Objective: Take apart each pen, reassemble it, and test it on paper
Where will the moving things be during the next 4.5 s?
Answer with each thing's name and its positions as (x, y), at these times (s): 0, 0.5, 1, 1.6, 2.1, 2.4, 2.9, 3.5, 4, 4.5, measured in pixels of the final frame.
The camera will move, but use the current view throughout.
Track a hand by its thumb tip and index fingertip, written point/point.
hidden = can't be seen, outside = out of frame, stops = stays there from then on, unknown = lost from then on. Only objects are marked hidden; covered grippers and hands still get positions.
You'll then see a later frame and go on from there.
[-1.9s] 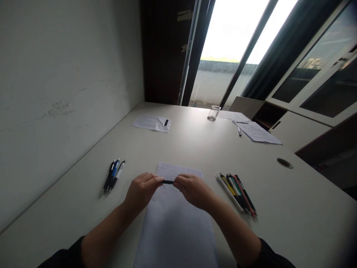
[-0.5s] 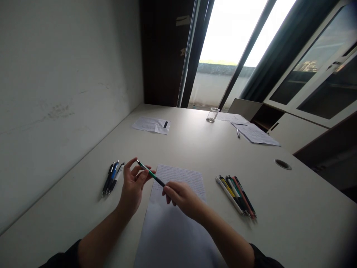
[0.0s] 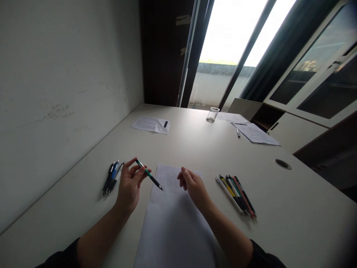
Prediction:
green pen: (150, 175) (150, 174) (150, 174) (152, 175) (163, 176) (188, 185) (174, 189) (172, 188) stops
left hand: (143, 169)/(137, 160) (143, 168)/(137, 159) (143, 168)/(136, 158) (147, 169)/(140, 160) (154, 176)/(150, 163) (151, 189)/(159, 181) (154, 202)/(159, 184) stops
right hand: (183, 168)/(178, 180) (181, 169)/(177, 181) (180, 170)/(177, 182) (178, 171)/(176, 182) (168, 188)/(168, 189) (171, 181)/(172, 181) (159, 187)/(163, 192) stops

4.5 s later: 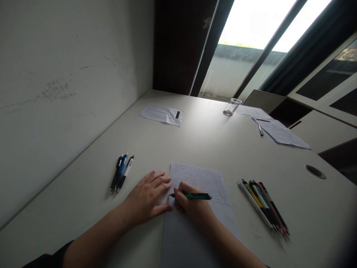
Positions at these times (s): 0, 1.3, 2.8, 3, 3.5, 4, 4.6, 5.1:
green pen: (191, 196) (198, 194) (336, 223) (322, 218) (295, 218) (292, 213) (284, 210) (284, 208)
bunch of assorted pens: (263, 206) (263, 206) (263, 206) (263, 206) (263, 206) (265, 205) (270, 205) (275, 208)
left hand: (171, 208)/(176, 187) (171, 209)/(175, 187) (171, 213)/(176, 195) stops
right hand: (175, 190)/(181, 201) (180, 186)/(185, 199) (298, 207)/(311, 191) (294, 205)/(295, 192) (285, 205)/(284, 192) (272, 204)/(280, 191) (264, 204)/(272, 192) (266, 204)/(272, 192)

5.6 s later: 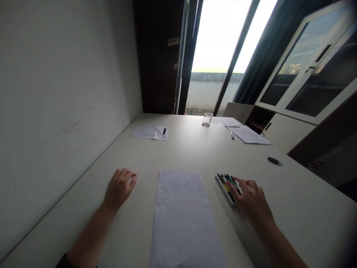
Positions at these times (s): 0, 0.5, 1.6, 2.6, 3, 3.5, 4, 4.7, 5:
black pen barrel: (115, 182) (116, 179) (132, 174) (160, 172) (159, 175) stops
left hand: (135, 178)/(137, 177) (117, 178)/(115, 178) (131, 174)/(122, 160) (159, 173)/(149, 162) (158, 175)/(157, 170) (159, 174)/(158, 174) (158, 174)/(157, 173) (159, 174)/(159, 173) (161, 176)/(163, 176)
right hand: (230, 187)/(231, 180) (228, 185)/(230, 180) (219, 188)/(216, 181) (171, 183)/(168, 184) (173, 181)/(173, 190) (174, 182)/(173, 184) stops

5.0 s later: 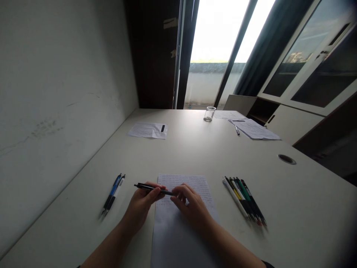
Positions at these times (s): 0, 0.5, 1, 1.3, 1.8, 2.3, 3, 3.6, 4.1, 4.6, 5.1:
black pen barrel: (153, 189) (153, 189) (153, 188) (153, 188) (151, 187) (148, 185) (145, 183) (146, 184) (146, 185) (148, 185) (149, 186)
metal pen tip cone: hidden (173, 193) (173, 194) (172, 195) (172, 196) (172, 195) (172, 201) (167, 215) stops
left hand: (159, 189)/(161, 188) (158, 188)/(161, 188) (158, 188)/(161, 188) (158, 188)/(160, 188) (152, 185)/(155, 186) (150, 182)/(151, 182) (147, 179)/(147, 179) (149, 180)/(150, 179) (149, 180)/(149, 179) (151, 182)/(152, 182) (152, 182)/(152, 182)
right hand: (174, 197)/(173, 195) (173, 198)/(174, 194) (174, 197)/(173, 194) (175, 194)/(174, 198) (173, 199)/(173, 197) (173, 198)/(173, 197) (175, 202)/(172, 203) (175, 217)/(170, 220) (169, 215)/(166, 215) (173, 199)/(173, 198) (174, 196)/(174, 198)

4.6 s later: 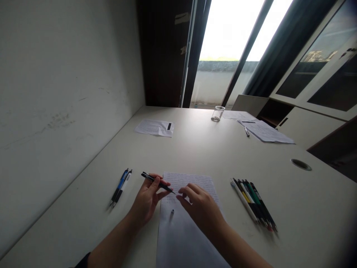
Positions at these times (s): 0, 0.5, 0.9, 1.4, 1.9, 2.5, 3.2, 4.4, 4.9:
black pen barrel: (157, 182) (157, 182) (155, 181) (152, 180) (152, 180) (148, 179) stops
thin ink refill: (174, 193) (177, 193) (176, 191) (176, 179) (174, 173) (173, 171) (172, 176) (166, 179) (167, 180)
left hand: (160, 178)/(160, 178) (160, 179)/(161, 179) (158, 179)/(159, 178) (156, 177)/(156, 176) (155, 176)/(156, 176) (150, 174)/(152, 175) (156, 177)/(155, 170) (154, 176)/(153, 173) (154, 176)/(153, 174)
right hand: (180, 197)/(180, 196) (181, 194)/(181, 196) (182, 193)/(180, 194) (193, 190)/(192, 181) (189, 171)/(183, 165) (183, 169)/(181, 171) (180, 178)/(179, 179) (184, 207)/(179, 208) (181, 208)/(180, 210)

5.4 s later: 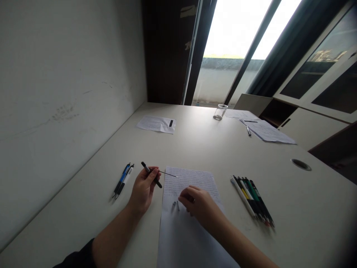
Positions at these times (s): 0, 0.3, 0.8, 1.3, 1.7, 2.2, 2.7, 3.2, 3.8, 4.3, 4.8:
black pen barrel: (152, 175) (154, 176) (159, 180) (157, 178) (153, 175) (155, 175) (162, 180) (171, 185) (171, 182) (169, 181) (167, 179)
thin ink refill: (169, 174) (172, 177) (176, 182) (186, 182) (199, 192) (190, 207) (181, 213) stops
left hand: (157, 171)/(156, 168) (160, 172)/(159, 169) (165, 176)/(165, 174) (163, 174)/(162, 173) (153, 168)/(157, 168) (153, 169)/(157, 168) (167, 178)/(168, 177) (170, 183)/(169, 176) (170, 181)/(168, 179) (167, 179)/(165, 176) (165, 177)/(163, 174)
right hand: (182, 197)/(181, 201) (187, 187)/(185, 180) (187, 188)/(184, 188) (198, 188)/(198, 189) (211, 200)/(209, 198) (197, 226)/(197, 230) (198, 225)/(194, 227) (200, 214)/(194, 208) (191, 203)/(187, 200) (181, 199)/(180, 199) (194, 198)/(191, 199)

